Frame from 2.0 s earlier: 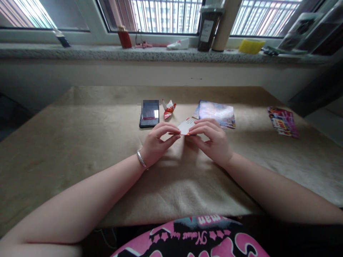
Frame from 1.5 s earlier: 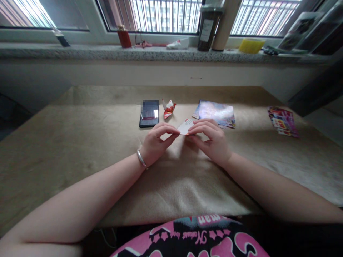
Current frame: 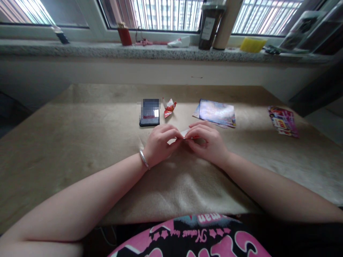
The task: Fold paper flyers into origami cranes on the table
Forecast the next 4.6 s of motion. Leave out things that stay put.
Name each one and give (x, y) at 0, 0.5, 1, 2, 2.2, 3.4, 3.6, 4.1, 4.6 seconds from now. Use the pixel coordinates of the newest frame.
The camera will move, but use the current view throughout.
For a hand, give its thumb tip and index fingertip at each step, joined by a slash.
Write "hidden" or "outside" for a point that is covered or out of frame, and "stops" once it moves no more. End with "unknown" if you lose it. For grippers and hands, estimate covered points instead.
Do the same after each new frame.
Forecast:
left hand: (181, 138)/(181, 140) (182, 139)/(181, 141) (182, 142)/(179, 146) (179, 140)/(176, 143) (180, 140)/(178, 139) (174, 134)/(176, 134) (173, 134)/(180, 133) (170, 133)/(179, 122) (176, 139)/(180, 136)
right hand: (190, 140)/(188, 141) (189, 141)/(188, 142) (189, 143)/(187, 144) (194, 139)/(192, 141) (195, 138)/(194, 140) (191, 135)/(191, 136) (193, 133)/(191, 127) (198, 130)/(194, 129) (197, 139)/(195, 141)

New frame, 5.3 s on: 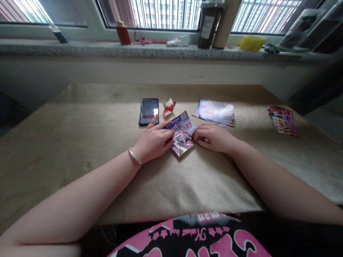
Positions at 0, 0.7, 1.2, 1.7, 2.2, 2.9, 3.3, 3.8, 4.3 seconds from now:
left hand: (175, 140)/(174, 140) (178, 150)/(187, 145) (179, 151)/(187, 143) (181, 152)/(188, 143) unknown
right hand: (198, 140)/(195, 143) (192, 142)/(191, 143) (194, 137)/(192, 139) (194, 137)/(193, 138) (194, 132)/(194, 131) (194, 129)/(197, 130) (194, 127)/(196, 128) (192, 130)/(195, 125) (191, 135)/(193, 136)

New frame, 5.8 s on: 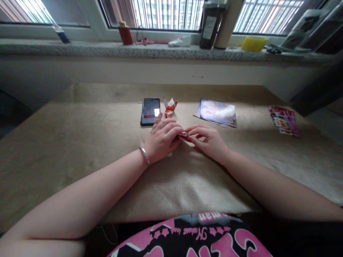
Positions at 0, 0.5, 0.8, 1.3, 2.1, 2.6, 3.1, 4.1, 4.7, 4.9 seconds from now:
blue and red printed paper flyer: (182, 133) (182, 132) (182, 130) (183, 127) (185, 125) (187, 125) (186, 128) stops
left hand: (181, 139)/(183, 132) (179, 135)/(182, 136) (178, 134)/(183, 135) (183, 136)/(180, 135) (181, 135)/(180, 136) (181, 134)/(178, 135) (180, 135)/(178, 135) (181, 136)/(178, 137) (182, 137)/(181, 137) (184, 139)/(181, 140)
right hand: (188, 138)/(186, 139) (188, 142)/(185, 132) (189, 136)/(189, 137) (192, 134)/(193, 137) (192, 134)/(189, 134) (192, 136)/(187, 136) (193, 136)/(191, 135) (193, 135)/(190, 137) (190, 137)/(189, 138) (189, 139)/(188, 140)

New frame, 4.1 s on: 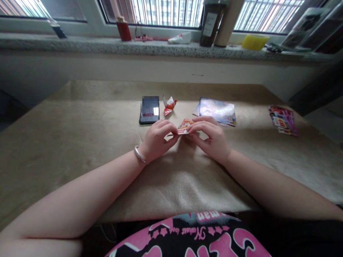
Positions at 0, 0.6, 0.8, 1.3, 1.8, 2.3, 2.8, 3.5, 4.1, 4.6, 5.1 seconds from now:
left hand: (180, 135)/(177, 136) (181, 136)/(180, 136) (183, 138)/(180, 139) (183, 138)/(180, 140) (183, 138)/(179, 142) (183, 138)/(179, 142) (181, 138)/(177, 141) (172, 135)/(174, 134) (171, 129)/(176, 129) (178, 134)/(180, 134) (179, 142)/(180, 118)
right hand: (192, 134)/(189, 136) (189, 136)/(188, 137) (188, 137)/(187, 139) (188, 138)/(186, 140) (187, 139)/(185, 140) (190, 137)/(188, 139) (192, 136)/(190, 136) (195, 133)/(193, 135) (191, 134)/(191, 134) (191, 133)/(190, 134) (195, 130)/(195, 113)

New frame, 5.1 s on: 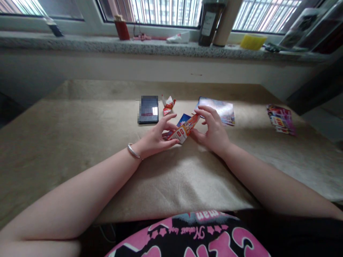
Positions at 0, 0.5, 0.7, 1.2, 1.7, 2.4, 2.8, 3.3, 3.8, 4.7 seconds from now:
blue and red printed paper flyer: (184, 128) (184, 122) (183, 124) (184, 131) stops
left hand: (178, 141)/(179, 118) (174, 137)/(178, 135) (174, 138)/(178, 136) (177, 148)/(180, 141) (178, 148)/(183, 145) (180, 152)/(188, 145) (181, 152)/(187, 144) (181, 152)/(187, 144) (182, 153)/(187, 143) (180, 150)/(182, 131)
right hand: (194, 129)/(194, 112) (198, 127)/(195, 120) (196, 129)/(194, 129) (196, 139)/(191, 140) (196, 143)/(192, 143) (193, 136)/(191, 137) (192, 132)/(192, 134) (194, 131)/(194, 127) (192, 129)/(194, 130) (192, 131)/(194, 121)

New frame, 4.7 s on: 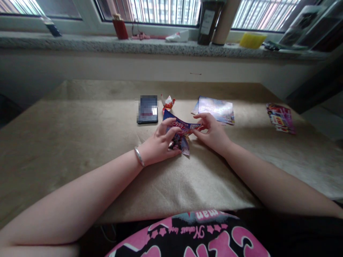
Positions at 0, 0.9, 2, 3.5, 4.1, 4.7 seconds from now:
blue and red printed paper flyer: (181, 132) (180, 130) (182, 137) (184, 129) (183, 126) (183, 125)
left hand: (180, 150)/(182, 131) (180, 146)/(181, 119) (178, 149)/(185, 123) (182, 137)/(182, 133) (180, 135)/(180, 131) (178, 134)/(177, 133)
right hand: (191, 131)/(194, 121) (192, 131)/(191, 132) (191, 137)/(190, 135) (189, 133)/(186, 133) (189, 134)/(188, 134) (190, 134)/(189, 134)

